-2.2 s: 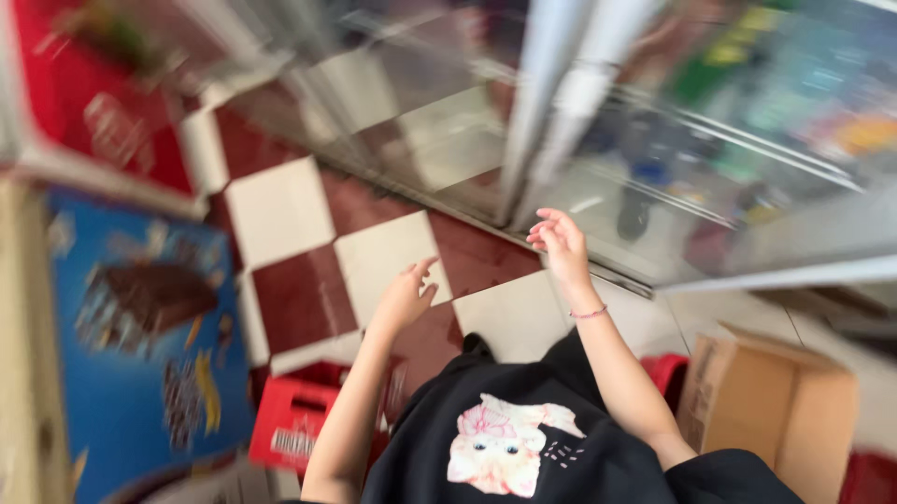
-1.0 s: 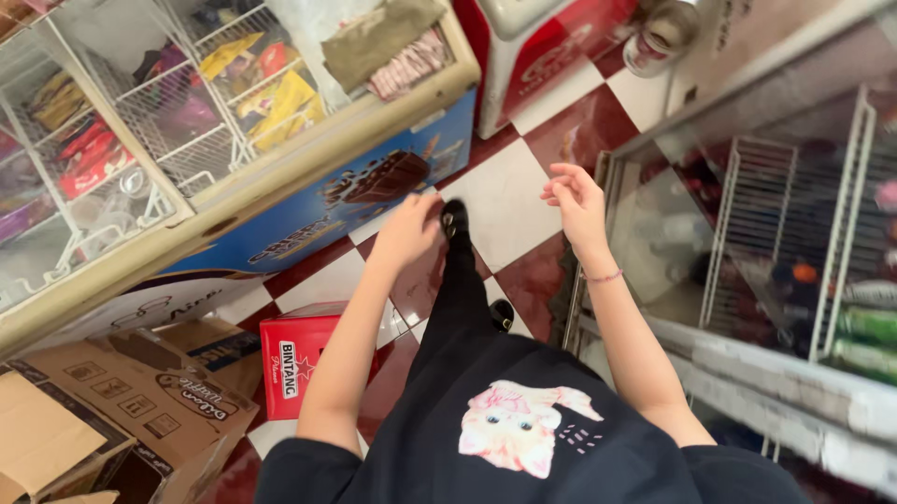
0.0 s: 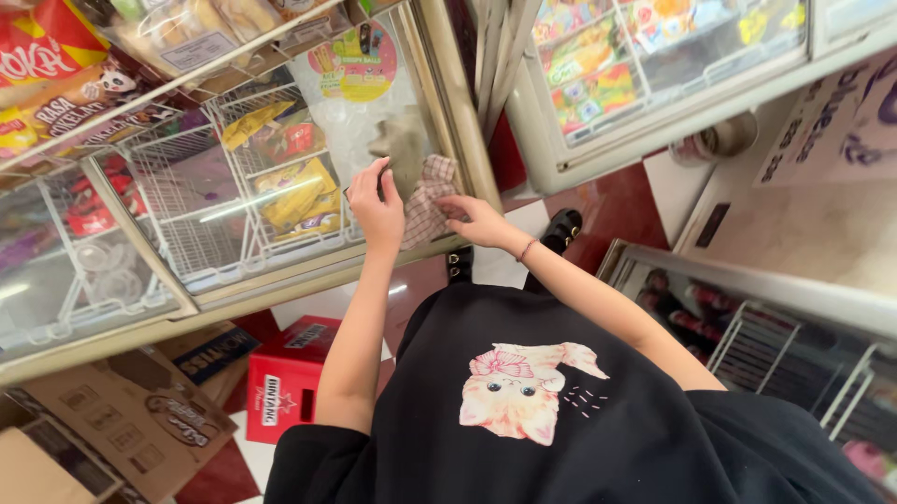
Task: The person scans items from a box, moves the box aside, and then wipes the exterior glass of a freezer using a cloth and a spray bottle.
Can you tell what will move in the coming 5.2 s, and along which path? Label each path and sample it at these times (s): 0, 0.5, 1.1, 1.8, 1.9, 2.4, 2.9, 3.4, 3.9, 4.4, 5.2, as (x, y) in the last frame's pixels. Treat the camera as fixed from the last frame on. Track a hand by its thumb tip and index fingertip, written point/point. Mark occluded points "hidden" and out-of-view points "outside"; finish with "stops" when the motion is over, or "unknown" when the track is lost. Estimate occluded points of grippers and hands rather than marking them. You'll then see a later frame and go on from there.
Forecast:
olive green cloth: (401, 147) (567, 128) (691, 94) (797, 79) (829, 67) outside outside outside outside outside outside
left hand: (389, 174)/(388, 160) (563, 126)/(531, 92) (670, 63)/(648, 63) (754, 70)/(759, 68) (778, 62)/(786, 74) outside outside outside outside outside outside
right hand: (448, 223)/(436, 202) (570, 127)/(549, 123) (694, 120)/(684, 107) (826, 65)/(824, 59) (861, 51)/(878, 31) outside outside outside outside outside outside

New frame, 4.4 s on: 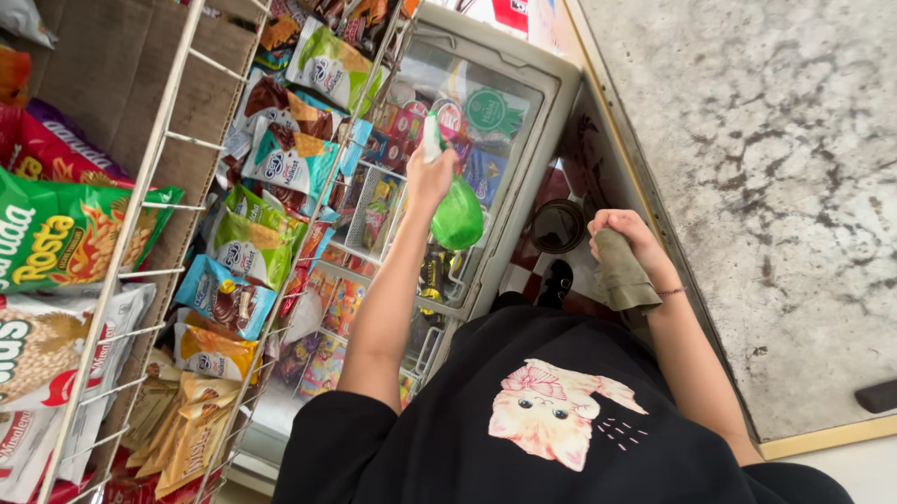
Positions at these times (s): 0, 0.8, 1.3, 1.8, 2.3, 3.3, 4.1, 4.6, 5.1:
olive green cloth: (621, 272) (622, 274) (587, 279) (553, 292) (509, 341) (479, 387) (478, 388) (492, 374) (592, 319)
green spray bottle: (453, 207) (459, 237) (435, 287) (423, 343) (414, 413) (422, 471) (430, 486) (442, 408) (535, 285)
left hand: (451, 153)/(448, 152) (461, 180)/(457, 181) (418, 234)/(413, 232) (393, 299)/(390, 294) (366, 381)/(363, 375) (354, 471)/(354, 464) (365, 492)/(366, 486) (405, 414)/(384, 394) (544, 282)/(524, 253)
right hand: (610, 216)/(601, 235) (614, 217)/(602, 237) (570, 227)/(564, 246) (526, 245)/(525, 262) (476, 301)/(479, 316) (440, 357)/(446, 369) (440, 362)/(444, 373) (460, 338)/(463, 355) (588, 262)/(576, 281)

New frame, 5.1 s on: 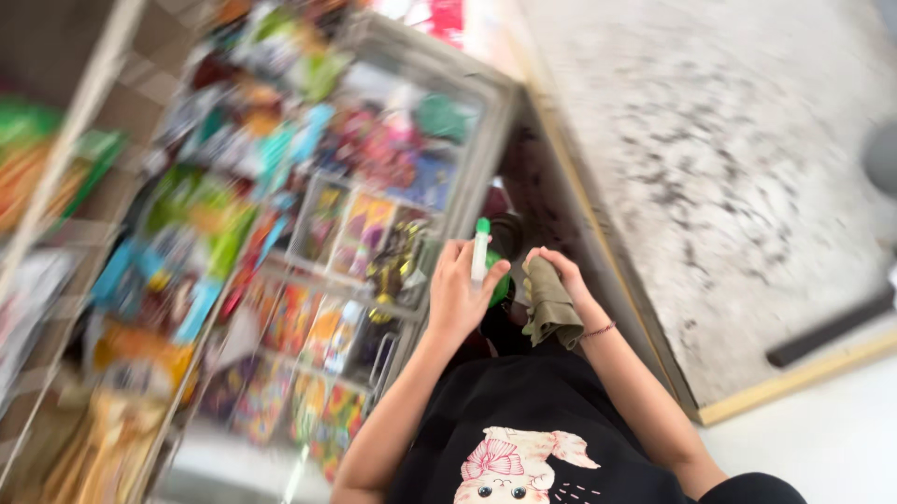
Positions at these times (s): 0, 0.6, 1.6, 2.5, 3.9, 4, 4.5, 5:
olive green cloth: (548, 304) (610, 291) (505, 241) (332, 485) (312, 480) (305, 477) (232, 459) (273, 500)
green spray bottle: (492, 277) (689, 196) (677, 186) stops
left hand: (507, 262)/(488, 236) (741, 205)/(728, 170) (504, 264)/(493, 226) (319, 497)/outside (331, 490)/(299, 484) (326, 493)/(297, 478) (256, 479)/(227, 469) outside
right hand: (542, 250)/(532, 268) (619, 237)/(600, 243) (522, 238)/(519, 218) (340, 450)/(318, 448) (340, 472)/(306, 471) (335, 474)/(301, 471) (270, 459)/(232, 459) (308, 496)/(271, 494)

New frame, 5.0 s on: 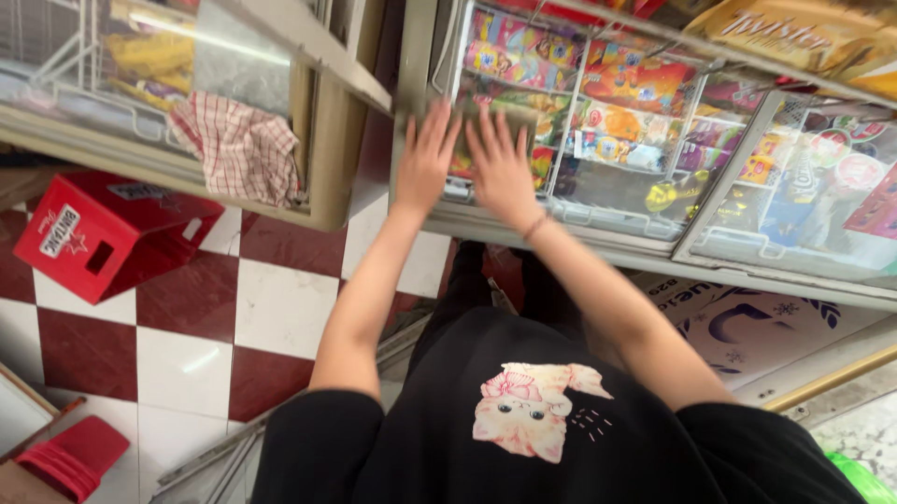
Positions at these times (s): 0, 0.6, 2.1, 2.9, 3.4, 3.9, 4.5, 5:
olive green cloth: (464, 129) (457, 134) (655, 136) (664, 142) (698, 92) (637, 232) (728, 210) (775, 132)
left hand: (446, 149)/(455, 118) (432, 161)/(447, 128) (622, 168)/(660, 139) (633, 180)/(666, 145) (662, 130)/(709, 95) (615, 262)/(643, 239) (692, 240)/(726, 213) (733, 164)/(779, 130)
right hand: (473, 169)/(471, 125) (478, 160)/(460, 130) (674, 174)/(667, 142) (685, 174)/(672, 143) (716, 135)/(708, 103) (666, 265)/(651, 245) (744, 247)/(738, 219) (796, 170)/(801, 136)

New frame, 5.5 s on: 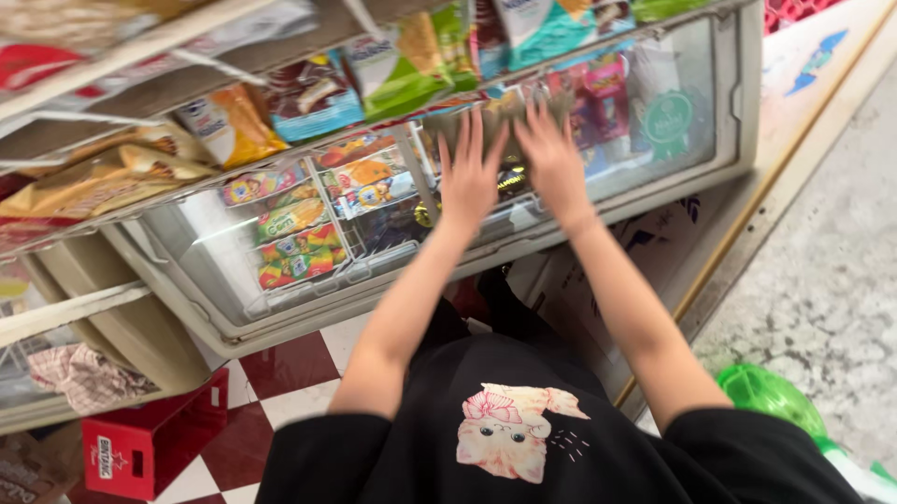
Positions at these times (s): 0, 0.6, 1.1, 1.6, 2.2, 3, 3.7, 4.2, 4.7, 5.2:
olive green cloth: (498, 126) (523, 201) (697, 59) (619, 132) (748, 58) (695, 158) (550, 185) (715, 119) (706, 72) (493, 182)
left hand: (489, 165)/(501, 128) (519, 223)/(536, 193) (662, 84)/(707, 56) (596, 155)/(634, 134) (706, 63)/(753, 50) (670, 176)/(718, 164) (525, 198)/(561, 181) (690, 121)/(728, 110) (662, 68)/(711, 54) (463, 188)/(499, 173)
right hand: (539, 157)/(519, 126) (549, 232)/(544, 201) (681, 116)/(704, 71) (612, 191)/(622, 152) (731, 121)/(754, 74) (665, 212)/(693, 178) (539, 232)/(558, 200) (686, 169)/(712, 136) (676, 128)/(695, 86) (493, 235)/(491, 204)

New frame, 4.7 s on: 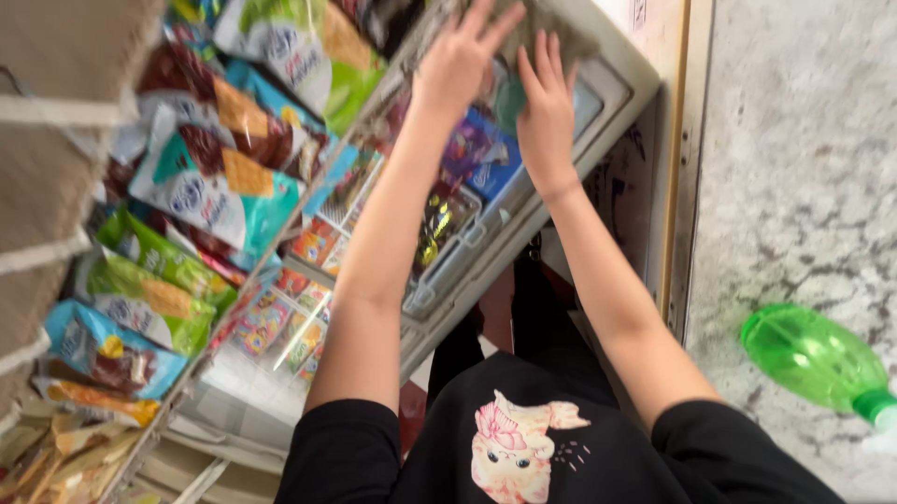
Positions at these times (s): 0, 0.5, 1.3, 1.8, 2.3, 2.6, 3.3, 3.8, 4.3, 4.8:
olive green cloth: (530, 28) (399, 252) (575, 113) (519, 202) (431, 307) (385, 360) (368, 385) (339, 444) (314, 461) (281, 459)
left hand: (483, 54)/(520, 9) (376, 273)/(394, 247) (544, 126)/(571, 92) (497, 234)/(526, 214) (412, 340)/(433, 324) (373, 392)/(387, 373) (400, 399)/(393, 385) (350, 463)/(348, 454) (326, 467)/(318, 463) (288, 453)/(256, 459)
right hand: (542, 95)/(527, 50) (433, 292)/(412, 269) (597, 157)/(582, 118) (549, 247)/(533, 217) (462, 332)/(443, 317) (417, 381)/(395, 369) (380, 374)/(367, 372) (358, 383)/(345, 382) (338, 414)/(327, 417) (324, 441)/(313, 445)

